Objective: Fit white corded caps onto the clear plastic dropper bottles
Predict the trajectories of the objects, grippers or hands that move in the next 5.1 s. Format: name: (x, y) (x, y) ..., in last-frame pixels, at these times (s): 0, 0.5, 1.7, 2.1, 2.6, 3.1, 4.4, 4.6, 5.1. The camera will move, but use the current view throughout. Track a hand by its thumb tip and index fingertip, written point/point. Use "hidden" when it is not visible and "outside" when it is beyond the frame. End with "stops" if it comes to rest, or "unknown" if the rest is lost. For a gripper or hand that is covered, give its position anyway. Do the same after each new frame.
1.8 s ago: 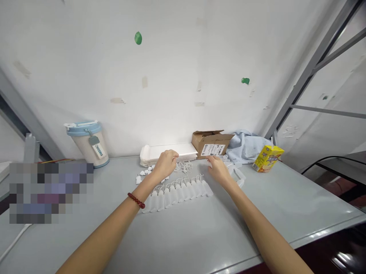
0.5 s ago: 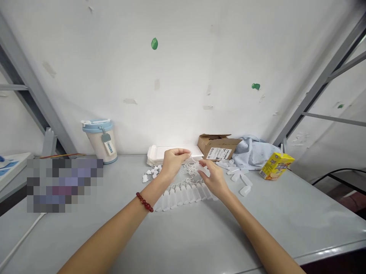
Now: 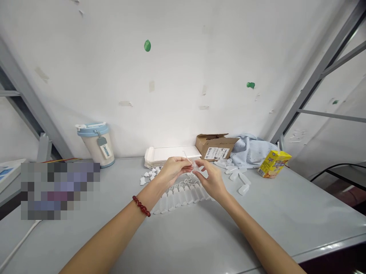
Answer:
clear plastic dropper bottle: (196, 168) (195, 168) (195, 171) (194, 170) (185, 196) (156, 251) (129, 251) stops
white corded cap: (189, 164) (191, 164) (192, 166) (190, 165) (176, 190) (156, 228) (133, 232) stops
left hand: (193, 163)/(193, 165) (194, 164)/(197, 167) (197, 169)/(196, 174) (192, 169)/(194, 164) (183, 201)/(193, 183) (150, 261)/(159, 235) (124, 269)/(137, 231) (131, 248)/(140, 217) (173, 178)/(177, 177)
right hand: (195, 170)/(193, 163) (195, 170)/(191, 161) (192, 172)/(193, 171) (192, 172)/(193, 172) (181, 185)/(185, 187) (163, 256)/(160, 237) (192, 170)/(192, 176) (207, 161)/(206, 165) (225, 169)/(219, 163)

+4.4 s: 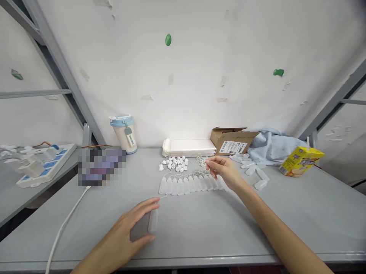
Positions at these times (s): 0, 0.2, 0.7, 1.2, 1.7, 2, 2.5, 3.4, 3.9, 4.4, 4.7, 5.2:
clear plastic dropper bottle: hidden hidden (236, 159) (231, 158) (227, 153) (196, 167) (190, 176) (189, 177) (187, 179) (175, 213) (164, 222) (162, 221)
white corded cap: hidden hidden hidden (202, 163) (201, 159) (182, 165) (184, 172) (185, 173) (185, 174) (175, 200) (166, 209) (163, 207)
left hand: (149, 232)/(159, 206) (155, 216)/(162, 195) (189, 166)/(192, 166) (201, 166)/(203, 169) (201, 162)/(202, 163) (184, 162)/(184, 164) (183, 169)/(184, 171) (187, 175)/(187, 177) (185, 177)/(188, 176) (173, 221)/(180, 200) (160, 234)/(169, 211) (149, 233)/(157, 202)
right hand: (207, 160)/(207, 166) (222, 153)/(221, 157) (241, 163)/(234, 157) (237, 162)/(231, 157) (229, 157)/(225, 150) (203, 171)/(198, 161) (193, 183)/(186, 170) (191, 185)/(186, 171) (188, 182)/(188, 178) (177, 206)/(176, 205) (172, 225)/(168, 215) (166, 242)/(164, 211)

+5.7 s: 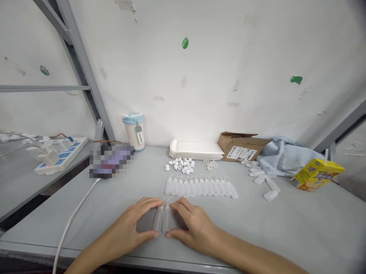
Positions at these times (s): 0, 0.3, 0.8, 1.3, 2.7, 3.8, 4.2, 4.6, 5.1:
clear plastic dropper bottle: hidden hidden hidden hidden (254, 173) (219, 167) (203, 172) (197, 180) (198, 178)
white corded cap: hidden hidden hidden hidden (212, 164) (206, 151) (197, 164) (193, 174) (195, 173)
left hand: (155, 231)/(165, 204) (154, 231)/(165, 203) (155, 232)/(166, 204) (171, 201)/(175, 189) (209, 168)/(212, 169) (212, 150)/(208, 151) (202, 166)/(201, 166) (192, 176)/(196, 174) (191, 178)/(200, 173)
right hand: (167, 240)/(168, 208) (166, 241)/(168, 208) (165, 241)/(168, 209) (182, 213)/(180, 198) (254, 173)/(257, 173) (222, 165)/(218, 162) (206, 179)/(205, 169) (200, 187)/(198, 176) (200, 185)/(198, 170)

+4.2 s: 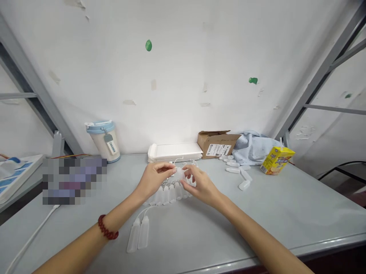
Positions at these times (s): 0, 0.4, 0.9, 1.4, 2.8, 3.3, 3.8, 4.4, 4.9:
clear plastic dropper bottle: (180, 175) (174, 184) (174, 183) (173, 185) (151, 233) (151, 233) (152, 230) stops
white corded cap: (174, 167) (170, 179) (172, 178) (173, 178) (153, 218) stops
left hand: (177, 169)/(178, 169) (168, 181)/(172, 178) (167, 184)/(175, 177) (171, 193)/(176, 175) (147, 244)/(158, 221) (146, 245)/(158, 220) (157, 188)/(161, 190) (186, 165)/(186, 162) (180, 163)/(180, 170)
right hand: (183, 182)/(182, 171) (177, 191)/(174, 180) (177, 189)/(174, 174) (175, 187)/(172, 177) (163, 227)/(161, 230) (164, 226)/(161, 228) (194, 178)/(194, 181) (237, 169)/(233, 170) (251, 178)/(245, 177)

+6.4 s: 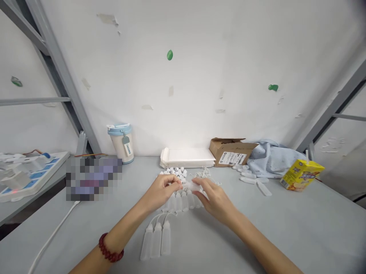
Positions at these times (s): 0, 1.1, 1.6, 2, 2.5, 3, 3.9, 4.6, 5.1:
clear plastic dropper bottle: (194, 186) (193, 193) (192, 191) (191, 193) (193, 193) (191, 191) (196, 193) (185, 227) (174, 241)
white corded cap: (182, 185) (187, 188) (186, 187) (187, 187) (189, 188) (188, 187) (196, 186) (185, 210) (175, 224)
left hand: (182, 184)/(180, 192) (186, 184)/(190, 188) (186, 185)/(186, 185) (188, 188)/(190, 186) (190, 188)/(191, 187) (183, 187)/(188, 178) (194, 201)/(199, 186) (182, 236)/(191, 213) (167, 255)/(178, 231)
right hand: (196, 191)/(191, 183) (193, 196)/(189, 189) (192, 196)/(190, 188) (190, 200)/(187, 183) (191, 197)/(190, 191) (192, 194)/(192, 188) (194, 190)/(196, 188) (192, 212)/(190, 218) (190, 239)/(188, 249)

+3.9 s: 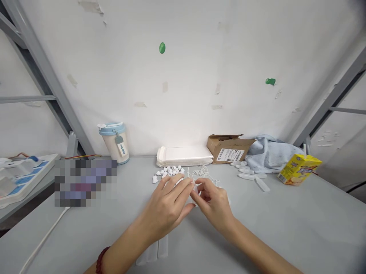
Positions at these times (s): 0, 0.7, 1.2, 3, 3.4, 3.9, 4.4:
clear plastic dropper bottle: (194, 191) (183, 227) (172, 242) stops
white corded cap: (194, 184) (183, 210) (173, 225) stops
white corded cap: hidden hidden hidden hidden (201, 169) (197, 162) (198, 159)
left hand: (191, 200)/(196, 184) (180, 237)/(188, 213) (164, 257)/(176, 231) unknown
right hand: (191, 189)/(194, 186) (190, 212)/(188, 218) (188, 239)/(186, 250) (252, 178)/(248, 179) (260, 180)/(256, 178) (262, 181)/(259, 178) (262, 183)/(260, 180)

